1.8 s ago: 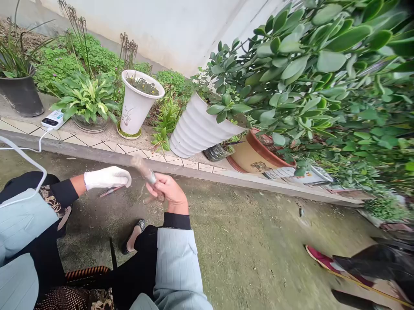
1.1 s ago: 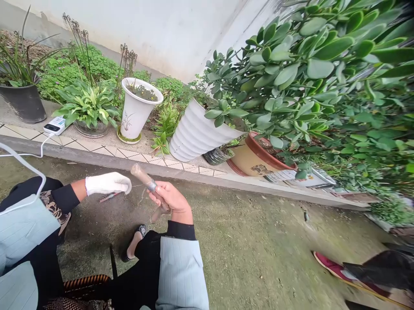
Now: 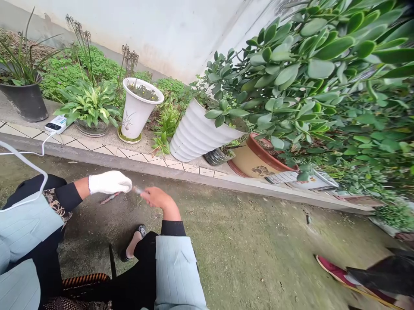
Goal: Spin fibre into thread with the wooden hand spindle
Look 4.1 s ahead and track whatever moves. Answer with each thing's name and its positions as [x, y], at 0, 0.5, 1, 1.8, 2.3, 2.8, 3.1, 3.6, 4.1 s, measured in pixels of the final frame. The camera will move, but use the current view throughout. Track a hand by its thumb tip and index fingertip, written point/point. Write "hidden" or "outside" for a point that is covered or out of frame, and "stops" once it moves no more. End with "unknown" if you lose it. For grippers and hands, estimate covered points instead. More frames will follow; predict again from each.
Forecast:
wooden hand spindle with wound thread: [140, 192] [123, 210] [145, 183] [155, 176] [145, 196] [136, 204] [129, 207] [144, 188] [158, 176]
right hand: [139, 194]/[143, 199] [126, 214]/[131, 217] [141, 186]/[144, 190] [149, 179]/[150, 183] [143, 199]/[142, 203] [137, 206]/[143, 210] [131, 210]/[133, 214] [140, 198]/[144, 198] [153, 180]/[153, 183]

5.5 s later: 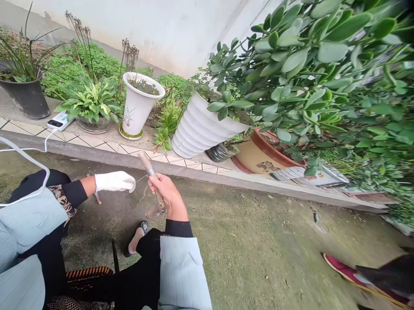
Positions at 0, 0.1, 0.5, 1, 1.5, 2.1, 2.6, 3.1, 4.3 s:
wooden hand spindle with wound thread: [152, 175] [156, 173] [140, 201] [135, 200] [157, 176] [153, 178] [135, 205] [149, 178] [164, 174]
thin grey thread: [141, 178] [143, 178] [143, 179] [143, 180] [144, 182] [142, 187] hidden hidden [146, 189]
left hand: [136, 189]/[131, 193] [135, 190]/[131, 194] [133, 188]/[128, 190] [129, 196]/[124, 198] [134, 194]/[129, 198] [133, 201]/[128, 204] [129, 196]/[124, 198] [134, 198]/[128, 202] [136, 184]/[133, 189]
right hand: [149, 176]/[149, 180] [151, 174]/[153, 178] [141, 209]/[142, 206] [136, 206]/[141, 205] [154, 179]/[157, 183] [150, 180]/[154, 184] [139, 206]/[143, 206] [146, 189]/[147, 188] [157, 183]/[156, 182]

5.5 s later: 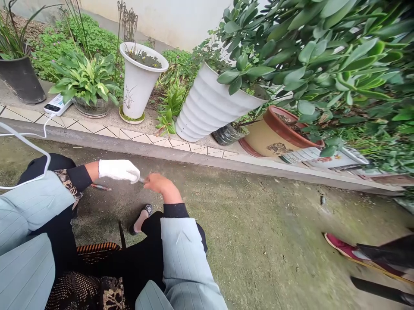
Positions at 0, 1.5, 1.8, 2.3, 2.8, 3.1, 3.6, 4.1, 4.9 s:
wooden hand spindle with wound thread: [143, 181] [149, 169] [148, 170] [148, 167] [148, 167] [157, 164] [161, 165] [136, 194] [162, 163]
thin reddish wooden bobbin stick: [101, 187] [104, 188] [100, 197] [101, 194] [101, 195] [102, 194] [101, 190] [99, 194] [99, 195]
thin grey thread: hidden [141, 172] [141, 175] [142, 173] [142, 174] [146, 175] [148, 170] [136, 181] [147, 165]
left hand: [137, 181]/[132, 183] [137, 179]/[134, 183] [138, 181]/[135, 186] [137, 181]/[134, 186] [136, 181]/[134, 186] [137, 185]/[135, 189] [140, 181]/[135, 185] [137, 172]/[133, 175] [137, 177]/[133, 181]
right hand: [144, 189]/[146, 187] [145, 175]/[149, 177] [144, 175]/[147, 176] [145, 171]/[148, 176] [145, 171]/[147, 176] [154, 169]/[153, 172] [158, 169]/[158, 173] [142, 199]/[142, 198] [158, 167]/[156, 170]

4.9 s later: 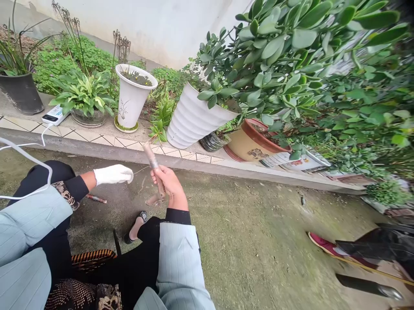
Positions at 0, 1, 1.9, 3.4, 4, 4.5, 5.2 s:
wooden hand spindle with wound thread: [155, 167] [149, 170] [138, 187] [141, 186] [160, 165] [127, 197] [125, 201]
thin reddish wooden bobbin stick: [96, 199] [98, 199] [99, 194] [99, 205] [103, 212] [110, 217] [109, 219]
thin grey thread: [142, 170] [140, 178] hidden hidden [144, 175] [129, 185] [128, 191]
right hand: [151, 171]/[150, 174] [145, 178]/[146, 177] [141, 192]/[142, 191] [143, 193]/[143, 193] [157, 169]/[157, 171] [131, 203]/[134, 203] [130, 206]/[134, 205]

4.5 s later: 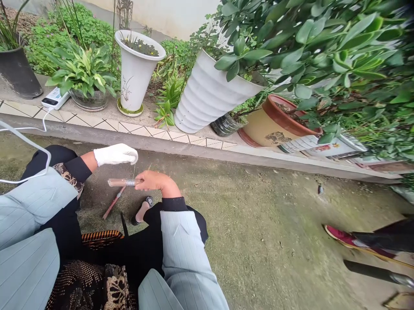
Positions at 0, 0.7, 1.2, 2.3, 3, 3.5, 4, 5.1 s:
wooden hand spindle with wound thread: [132, 183] [130, 186] [160, 151] [131, 185] [134, 186] [155, 152] [149, 154] [136, 183]
thin reddish wooden bobbin stick: [115, 201] [114, 204] [117, 201] [117, 204] [118, 205] [116, 198] [113, 194] [121, 192]
thin grey thread: [134, 171] [133, 177] [147, 161] [131, 173] [133, 178] [145, 159] [140, 158] hidden
left hand: [134, 162]/[132, 165] [135, 168]/[131, 171] [136, 174]/[132, 178] [132, 163]/[128, 166] [132, 172]/[127, 174] [136, 169]/[131, 173] [135, 168]/[131, 172] [131, 170]/[126, 173]
right hand: [136, 189]/[139, 189] [135, 191]/[139, 190] [156, 155]/[157, 158] [135, 189]/[138, 188] [137, 190]/[142, 190] [152, 157]/[155, 160] [145, 157]/[150, 163] [139, 185]/[143, 186]

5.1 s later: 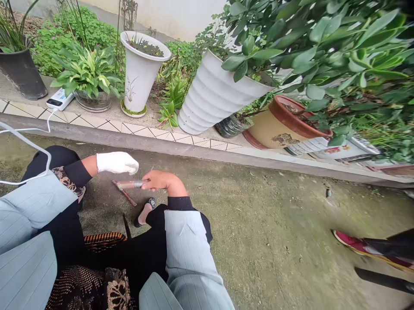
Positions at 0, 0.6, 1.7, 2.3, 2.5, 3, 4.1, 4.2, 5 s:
wooden hand spindle with wound thread: [140, 184] [158, 152] [136, 186] [143, 177] [137, 184] [159, 155] [142, 176] [137, 182] [133, 177]
thin reddish wooden bobbin stick: [125, 194] [125, 191] hidden [122, 182] [132, 177] [118, 182] [113, 177] [113, 176] [114, 180]
left hand: [135, 172]/[130, 175] [139, 173]/[135, 177] [134, 162]/[132, 166] [137, 172]/[132, 174] [138, 167]/[133, 170] [138, 177]/[134, 181] [136, 168]/[132, 171] [136, 165]/[132, 168] [133, 165]/[129, 168]
right hand: [143, 187]/[147, 187] [155, 159]/[157, 161] [142, 192]/[143, 192] [147, 181]/[149, 181] [143, 191]/[144, 189] [158, 161]/[160, 162] [144, 183]/[149, 185] [140, 189]/[145, 190] [139, 182]/[140, 180]

